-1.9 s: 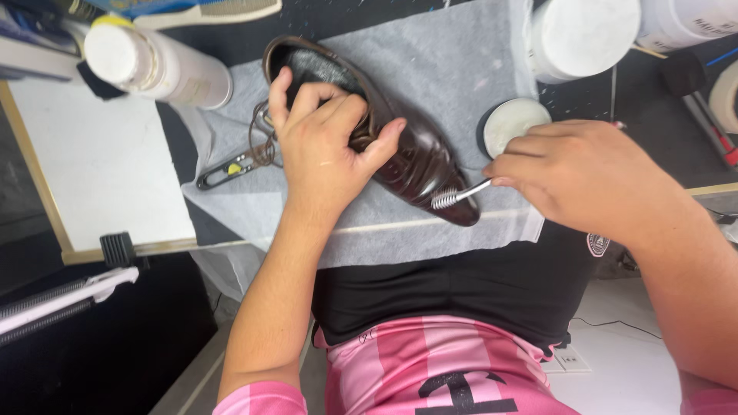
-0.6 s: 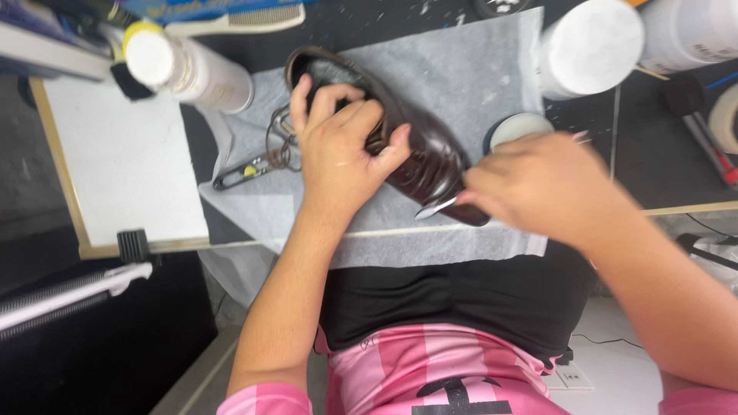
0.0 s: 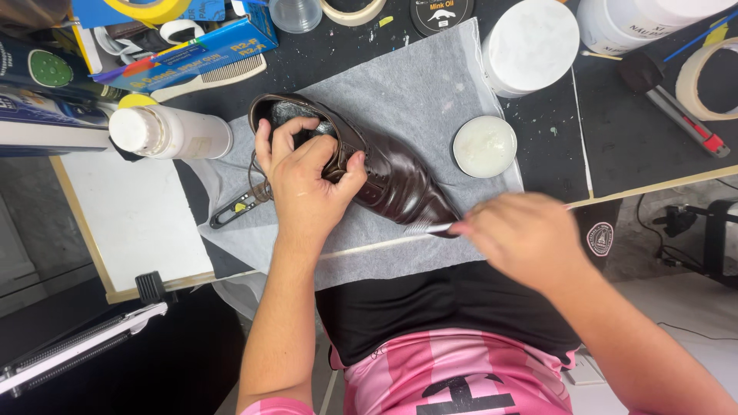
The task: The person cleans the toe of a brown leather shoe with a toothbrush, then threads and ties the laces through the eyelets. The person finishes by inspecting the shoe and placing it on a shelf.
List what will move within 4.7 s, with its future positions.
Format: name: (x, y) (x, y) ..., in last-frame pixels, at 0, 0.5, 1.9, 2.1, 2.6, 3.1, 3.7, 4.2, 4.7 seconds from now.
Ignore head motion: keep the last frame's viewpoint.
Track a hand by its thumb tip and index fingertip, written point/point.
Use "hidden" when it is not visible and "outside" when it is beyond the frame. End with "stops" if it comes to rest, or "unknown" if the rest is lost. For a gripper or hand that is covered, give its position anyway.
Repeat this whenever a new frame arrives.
brown leather shoe: (367, 164) (352, 163) (369, 179) (369, 174) (359, 170) (321, 114) (355, 126) (351, 129) (379, 165)
pink and white toothbrush: (452, 228) (487, 207) (603, 199) (493, 241) (550, 165) (607, 140) (580, 174) stops
open round tin of mink oil: (484, 146) (484, 146) (484, 146) (484, 146) (484, 146) (484, 146) (484, 146) (490, 134) (429, 92)
left hand: (361, 158)/(337, 164) (351, 175)/(328, 180) (337, 194)/(316, 170) (342, 209)/(319, 177) (435, 282)/(420, 216) (468, 179)/(393, 101) (304, 56)/(254, 52) (348, 62)/(272, 25) (429, 178)/(328, 50)
right hand: (457, 229)/(480, 226) (472, 210)/(496, 203) (612, 202)/(626, 201) (518, 227)/(521, 214) (560, 150)/(575, 145) (620, 157)/(624, 146) (499, 189)/(544, 127) (468, 167)/(502, 95) (427, 134)/(421, 44)

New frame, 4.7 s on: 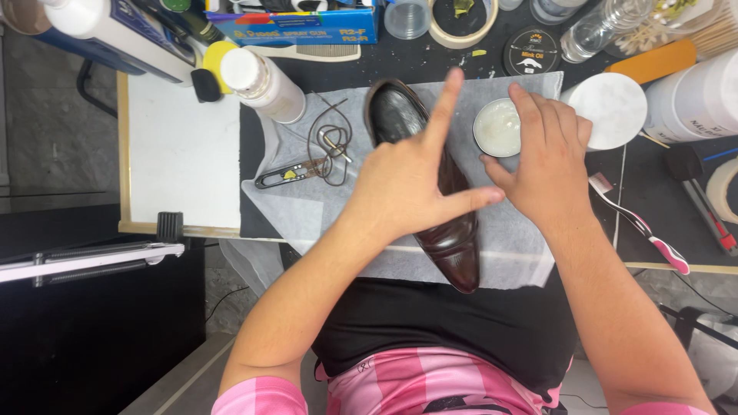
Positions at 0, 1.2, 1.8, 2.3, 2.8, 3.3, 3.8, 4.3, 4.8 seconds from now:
brown leather shoe: (436, 179) (425, 185) (425, 185) (425, 185) (425, 185) (425, 185) (425, 185) (429, 175) (420, 180)
brown shoelace: (330, 143) (365, 208) (351, 211) (459, 207) (485, 221) (435, 225) (445, 215) (533, 203) (535, 199)
cotton swab: (336, 148) (336, 148) (336, 148) (336, 148) (336, 148) (385, 242) (317, 190) (232, 125) (232, 125)
left hand: (503, 197)/(451, 65) (421, 266)/(414, 250) (438, 270)/(430, 256) (304, 222)/(308, 205) (305, 217)/(304, 208) (385, 243)/(378, 235) (343, 188)/(334, 157) (435, 195)/(426, 192) (432, 210)/(432, 213)
right hand: (485, 163)/(514, 86) (468, 240)/(454, 223) (475, 245)/(473, 227) (732, 190)/(735, 190) outside (504, 223)/(505, 214) (460, 217)/(458, 208) (454, 219)/(457, 207) (454, 217)/(460, 198)

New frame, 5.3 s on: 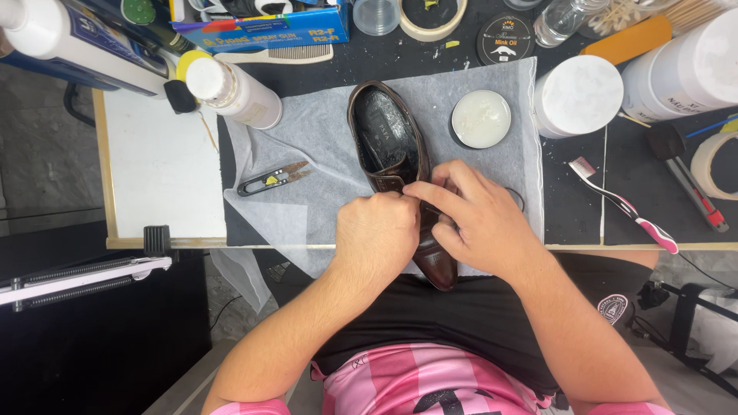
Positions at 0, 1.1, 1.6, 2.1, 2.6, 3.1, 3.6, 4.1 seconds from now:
brown shoelace: (515, 195) hidden (492, 197) (492, 200) (422, 214) (369, 218) (397, 176) (394, 186)
left hand: (411, 211)/(403, 214) (397, 195)/(393, 198) (398, 196)/(399, 199) (389, 201)/(390, 200) (393, 200)/(389, 198) (381, 160)/(382, 148) (393, 193)/(387, 172) (398, 202)/(381, 176)
right hand: (442, 225)/(412, 187) (424, 215)/(400, 162) (416, 215)/(437, 161) (412, 210)/(424, 149) (411, 196)/(403, 179) (404, 179)/(405, 151) (414, 170)/(410, 165) (406, 187)/(401, 183)

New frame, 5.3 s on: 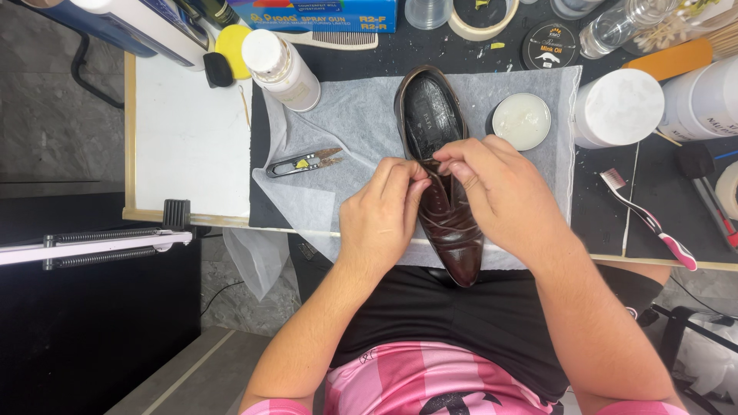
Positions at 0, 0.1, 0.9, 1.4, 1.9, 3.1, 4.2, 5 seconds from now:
brown shoelace: (431, 168) (431, 172) (432, 173) (403, 161) (398, 184) (424, 217) (424, 213) (400, 190)
left hand: (426, 182)/(417, 176) (421, 183)/(413, 178) (433, 188)/(423, 176) (416, 186)/(410, 181) (350, 146)/(350, 146) (421, 188)/(429, 168) (418, 185)/(400, 181) (374, 188)/(369, 186)
right hand: (458, 167)/(446, 156) (459, 163)/(445, 157) (449, 180)/(443, 170) (433, 202)/(438, 179) (455, 183)/(447, 172) (450, 221)/(459, 216) (458, 226)/(464, 221) (462, 220)/(472, 212)

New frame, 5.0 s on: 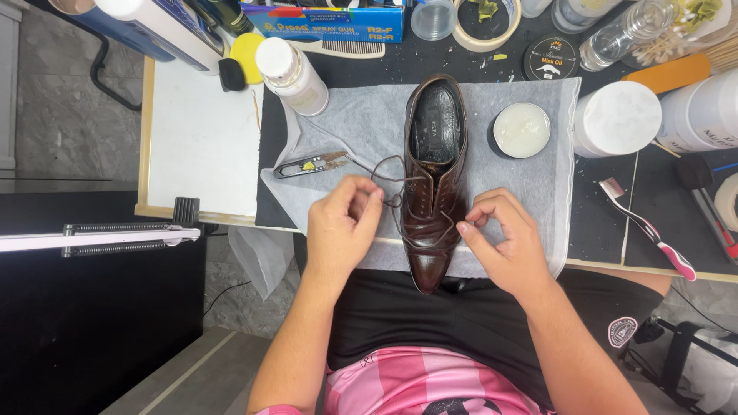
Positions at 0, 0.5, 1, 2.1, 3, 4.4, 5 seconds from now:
brown shoelace: (401, 196) (394, 181) (371, 208) (384, 190) (381, 189) (407, 205) (412, 205)
left hand: (377, 193)/(372, 191) (394, 203)/(388, 190) (293, 214)/(291, 209) (402, 226)/(407, 204) (415, 218)/(417, 192) (415, 218)/(404, 191) (415, 217)/(408, 188)
right hand: (462, 226)/(471, 218) (423, 190)/(421, 169) (407, 156)/(419, 151) (440, 202)/(441, 176) (434, 202)/(430, 180) (421, 224)/(423, 205) (422, 219)/(428, 210)

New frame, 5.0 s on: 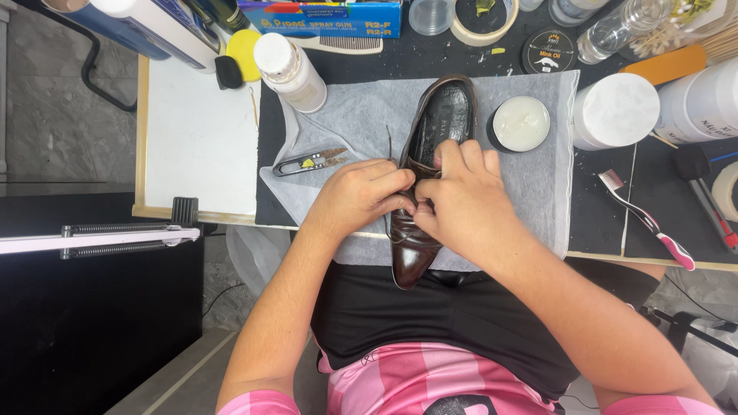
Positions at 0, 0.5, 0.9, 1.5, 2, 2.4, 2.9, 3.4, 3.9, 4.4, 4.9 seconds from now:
brown leather shoe: (427, 182) (425, 184) (431, 185) (439, 184) (448, 180) (450, 182) (452, 181) (451, 178) (450, 179) (465, 175) (465, 175)
brown shoelace: (409, 198) (407, 203) (439, 191) (516, 192) (452, 209) (496, 182) (504, 182) (507, 165) (513, 164) (523, 173) (524, 175)
left hand: (413, 210)/(406, 182) (408, 216)/(410, 182) (415, 206)/(411, 187) (423, 204)/(417, 189) (436, 204)/(438, 187) (444, 200)/(436, 189) (448, 200)/(443, 184) (460, 167)/(466, 159) (438, 174)/(467, 161) (449, 185)/(437, 171) (443, 156)/(431, 149)
right hand: (420, 212)/(425, 203) (417, 214)/(424, 205) (479, 169)/(476, 164) (735, 108)/(720, 147) (462, 215)/(466, 202) (551, 160)/(551, 163) (574, 145)/(580, 152) (564, 136)/(572, 140) (579, 127)/(585, 135) (576, 148)/(582, 152) (605, 144)/(609, 150)

